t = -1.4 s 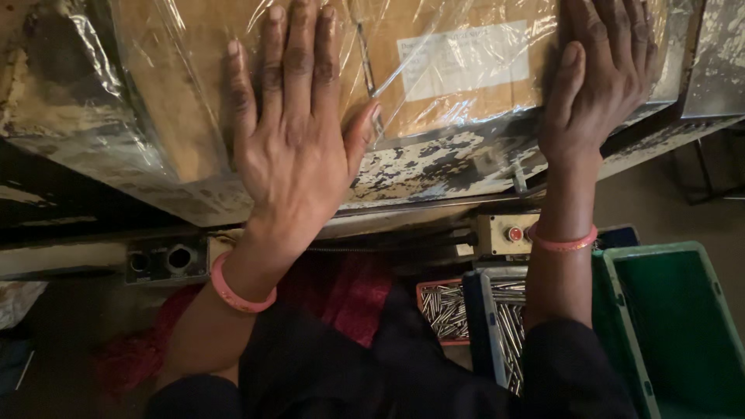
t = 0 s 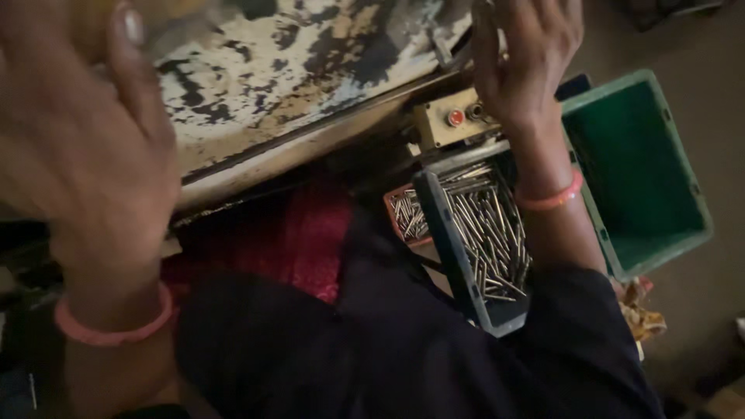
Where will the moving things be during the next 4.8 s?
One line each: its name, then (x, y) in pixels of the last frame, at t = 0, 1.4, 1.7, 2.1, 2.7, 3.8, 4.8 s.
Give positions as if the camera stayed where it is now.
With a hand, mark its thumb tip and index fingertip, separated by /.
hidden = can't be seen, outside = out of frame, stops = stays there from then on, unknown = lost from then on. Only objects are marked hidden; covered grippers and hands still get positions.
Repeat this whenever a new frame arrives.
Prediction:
sliding machine door topped with plastic-wrapped cardboard: (291, 47) (291, 47) (291, 47) (221, 4) outside outside outside
slim steel pin: hidden hidden (453, 161) (362, 145) (238, 181) (241, 126) outside
left hand: (119, 68)/outside (462, 182)/(464, 159) (446, 180)/(456, 162) (377, 151)/(390, 146) (252, 185)/(273, 170) (214, 180)/(190, 153) (175, 172)/(118, 163)
right hand: (498, 32)/(491, 18) (486, 184)/(486, 176) (463, 159)/(466, 143) (486, 28)/(484, 34) (299, 129)/(309, 79) (260, 104)/(249, 105) outside

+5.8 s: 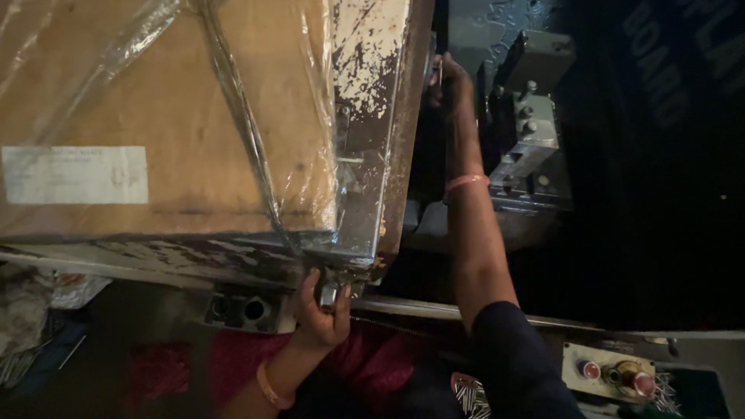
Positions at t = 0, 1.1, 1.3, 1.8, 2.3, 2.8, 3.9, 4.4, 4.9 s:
sliding machine door topped with plastic-wrapped cardboard: (47, 209) (47, 209) (47, 209) (47, 209) (47, 209) (47, 209) (453, 240) (532, 274) (481, 252)
left hand: (345, 290)/(316, 272) (247, 280)/(234, 276) (234, 294)/(225, 298) (225, 296)/(231, 311) (219, 294)/(208, 297) (324, 314)/(304, 274) (555, 371)/(524, 297) (655, 380)/(653, 315) (591, 395)/(608, 354)
right hand: (455, 53)/(440, 61) (456, 113)/(459, 112) (471, 115)/(475, 114) (469, 84)/(474, 80) unknown

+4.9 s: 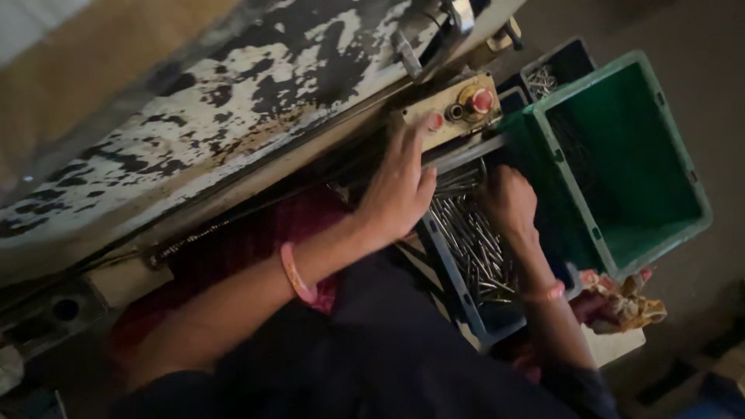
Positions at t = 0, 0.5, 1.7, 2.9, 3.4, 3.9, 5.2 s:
slim steel pin: hidden (340, 190) outside outside outside outside outside
left hand: (431, 169)/(428, 118) (338, 179)/(357, 175) outside outside outside outside outside
right hand: (481, 184)/(492, 181) (429, 160)/(424, 144) outside outside outside outside outside

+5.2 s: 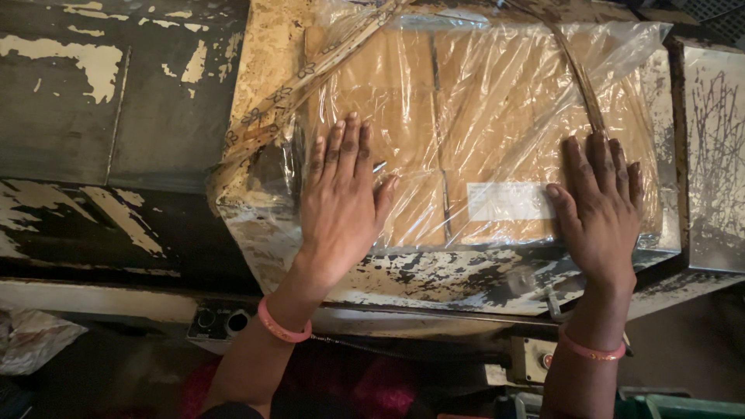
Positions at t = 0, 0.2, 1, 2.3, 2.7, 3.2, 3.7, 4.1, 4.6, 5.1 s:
sliding machine door topped with plastic-wrapped cardboard: (456, 228) (456, 228) (456, 228) (456, 228) (456, 228) (456, 228) (456, 228) (456, 228) (456, 228) (417, 197)
slim steel pin: (377, 168) (377, 167) (375, 165) (370, 163) (367, 164) (365, 163) (451, 225) (517, 273) (596, 330) (650, 344)
left hand: (391, 172)/(358, 125) (391, 172)/(358, 124) (390, 172)/(360, 123) (368, 169)/(358, 123) (364, 170)/(354, 126) (363, 168)/(358, 131) (364, 165)/(365, 135) (413, 212)/(433, 188) (585, 323)/(590, 304) (585, 294)/(575, 288)
right hand: (553, 183)/(571, 137) (551, 182)/(570, 137) (552, 182)/(573, 135) (545, 179)/(570, 132) (544, 177)/(566, 131) (544, 176)/(570, 129) (547, 176)/(571, 128) (544, 214)/(580, 163) (575, 332)/(573, 324) (639, 338)/(622, 326)

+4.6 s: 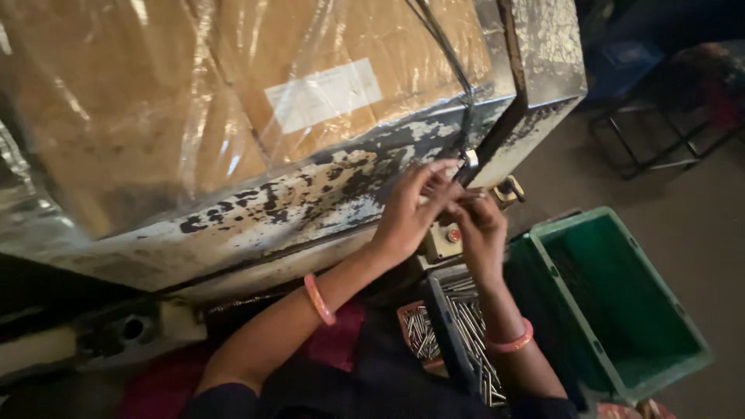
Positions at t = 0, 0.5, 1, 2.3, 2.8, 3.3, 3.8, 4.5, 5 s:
sliding machine door topped with plastic-wrapped cardboard: (274, 145) (239, 130) outside outside stops
slim steel pin: (466, 196) (515, 188) (432, 181) (215, 27) (215, 30) hidden hidden hidden hidden
left hand: (453, 194)/(455, 174) (460, 166)/(452, 163) (331, 200)/(324, 212) (197, 295)/(199, 300) (195, 297)/(196, 298) (193, 290)/(197, 293) (101, 337)/(94, 339) (98, 377)/(109, 376) (106, 366)/(98, 374)
right hand: (452, 205)/(448, 199) (506, 187)/(492, 182) (451, 178)/(435, 174) (216, 17)/(218, 17) (231, 11)/(215, 22) (219, 12)/(224, 34) (229, 28)/(224, 37) (213, 19)/(196, 21) (204, 21)/(200, 32)

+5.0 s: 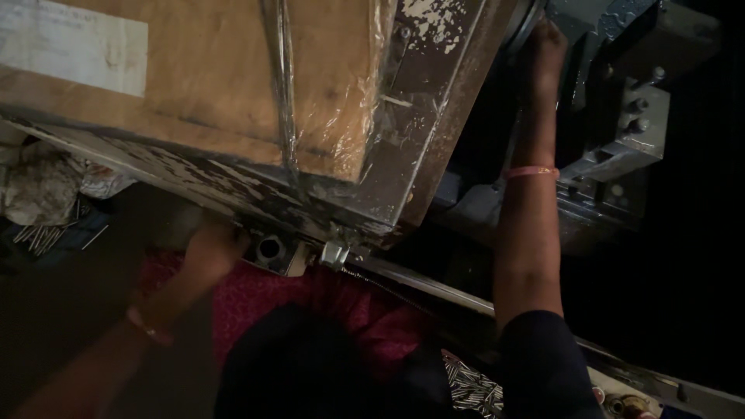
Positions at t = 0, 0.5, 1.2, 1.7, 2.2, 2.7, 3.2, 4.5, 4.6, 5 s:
sliding machine door topped with plastic-wrapped cardboard: (70, 99) (70, 99) (121, 109) (243, 146) (507, 254) (585, 286) (568, 275) stops
slim steel pin: hidden hidden (485, 186) (514, 266) hidden hidden hidden hidden hidden hidden
left hand: (245, 235)/(236, 235) (271, 231)/(263, 212) (331, 245)/(312, 210) (386, 282)/(370, 232) (561, 355)/(570, 289) (664, 363)/(676, 333) (642, 360)/(705, 343) (560, 234)/(539, 139) (557, 235)/(538, 142) (556, 241)/(536, 145)
right hand: (543, 17)/(525, 22) (549, 31)/(521, 56) (502, 167)/(483, 159) (543, 251)/(502, 229) (600, 359)/(604, 355) (595, 367)/(601, 369) outside outside outside outside

